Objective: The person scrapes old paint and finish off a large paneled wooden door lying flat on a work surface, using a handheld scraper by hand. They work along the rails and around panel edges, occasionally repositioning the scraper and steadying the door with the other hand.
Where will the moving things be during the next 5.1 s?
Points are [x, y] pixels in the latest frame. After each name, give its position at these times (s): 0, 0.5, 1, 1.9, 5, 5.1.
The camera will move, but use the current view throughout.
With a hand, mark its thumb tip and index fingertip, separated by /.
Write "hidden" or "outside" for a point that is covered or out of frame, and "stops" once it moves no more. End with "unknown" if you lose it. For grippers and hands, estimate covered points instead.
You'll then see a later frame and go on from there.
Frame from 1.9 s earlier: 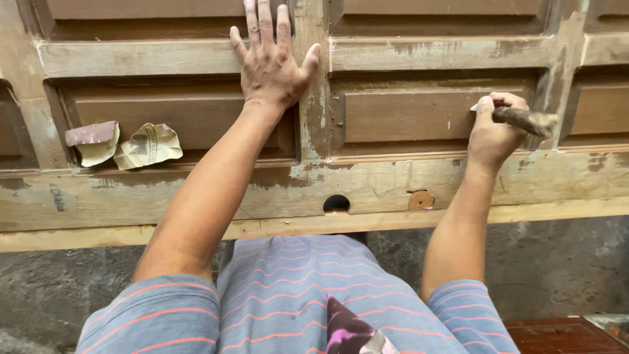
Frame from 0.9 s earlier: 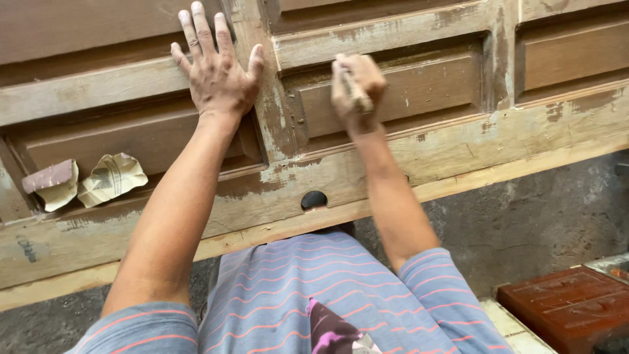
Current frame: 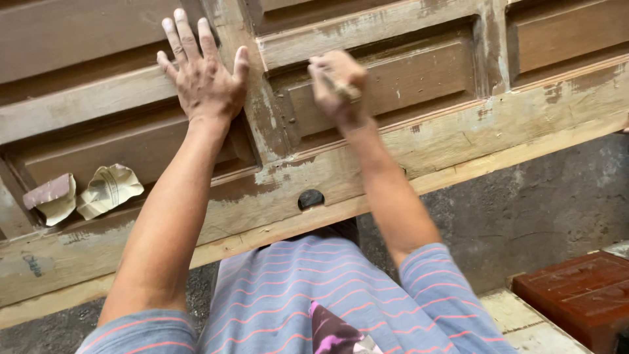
wooden-handled metal scraper: [336, 85] [430, 50] [307, 85] [401, 42] [372, 103] [356, 117]
left hand: [238, 46]/[196, 19] [242, 48]/[199, 17] [228, 42]/[194, 18] [190, 98]/[145, 80] [215, 105]/[188, 98] [252, 140]/[233, 126]
right hand: [331, 56]/[327, 67] [430, 26]/[422, 35] [292, 71]/[293, 78] [381, 47]/[395, 30] [379, 111]/[390, 98] [363, 128]/[373, 113]

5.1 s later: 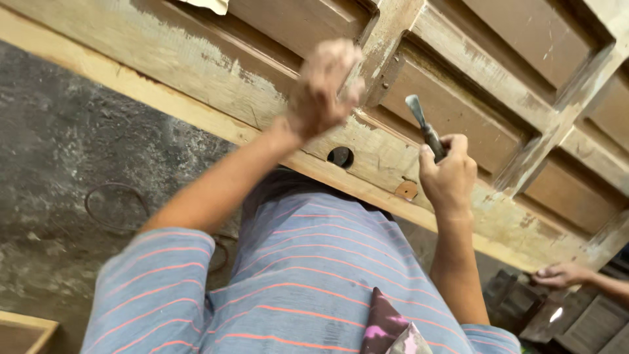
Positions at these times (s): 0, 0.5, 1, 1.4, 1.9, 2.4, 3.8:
wooden-handled metal scraper: [429, 134] [385, 134] [379, 137] [374, 134] [383, 120] [381, 128] [380, 138]
left hand: [361, 78]/[360, 54] [376, 142]/[392, 123] [376, 137]/[389, 124] [376, 140]/[388, 123] [380, 135]/[393, 116] [373, 143]/[383, 131] [377, 148]/[387, 133]
right hand: [427, 145]/[442, 141] [380, 144]/[398, 131] [393, 140]/[400, 123] [347, 165]/[361, 163] [325, 152]/[340, 152] [322, 175]/[344, 184] [356, 168]/[367, 164]

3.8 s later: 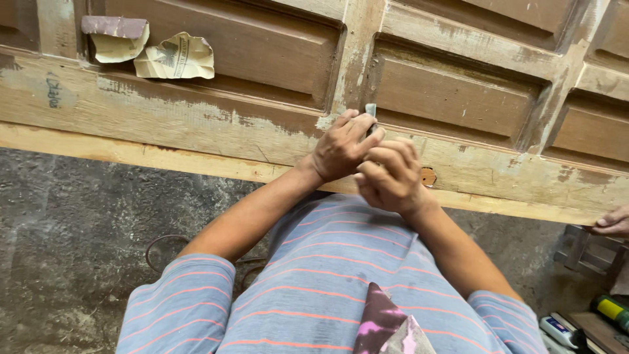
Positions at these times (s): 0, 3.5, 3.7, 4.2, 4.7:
wooden-handled metal scraper: [371, 138] [399, 9] [385, 64] [375, 59] [386, 18]
left hand: [374, 147]/[380, 130] [319, 31]/[271, 6] [319, 37]/[273, 10] stops
right hand: [356, 173]/[363, 167] [366, 38]/[376, 20] [359, 74]/[362, 68] [362, 55]/[360, 51] [359, 45]/[362, 39]

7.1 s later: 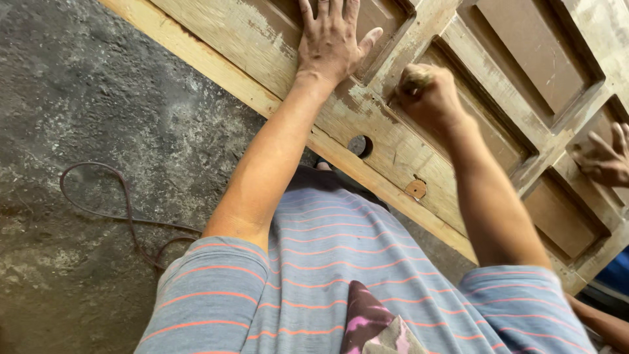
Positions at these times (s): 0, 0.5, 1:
wooden-handled metal scraper: [409, 85] [454, 22] [399, 93]
right hand: [407, 67]/[415, 76] [423, 43]/[422, 46] [398, 71]/[402, 83]

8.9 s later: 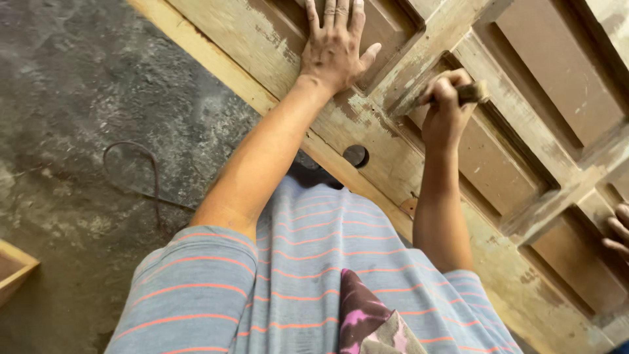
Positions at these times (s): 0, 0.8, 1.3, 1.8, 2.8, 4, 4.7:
wooden-handled metal scraper: [452, 96] [461, 103] [420, 129] [420, 146] stops
left hand: [381, 39]/outside [357, 41]/outside [346, 171]/[364, 160] [338, 190]/[353, 191] [345, 199]/[358, 201] [347, 197]/[359, 200] [353, 202]/[364, 197]
right hand: [446, 75]/[448, 80] [432, 101]/[437, 106] [430, 165]/[441, 158] [386, 198]/[396, 189] [411, 197]/[420, 198] [388, 204]/[386, 195] [402, 175]/[395, 193]

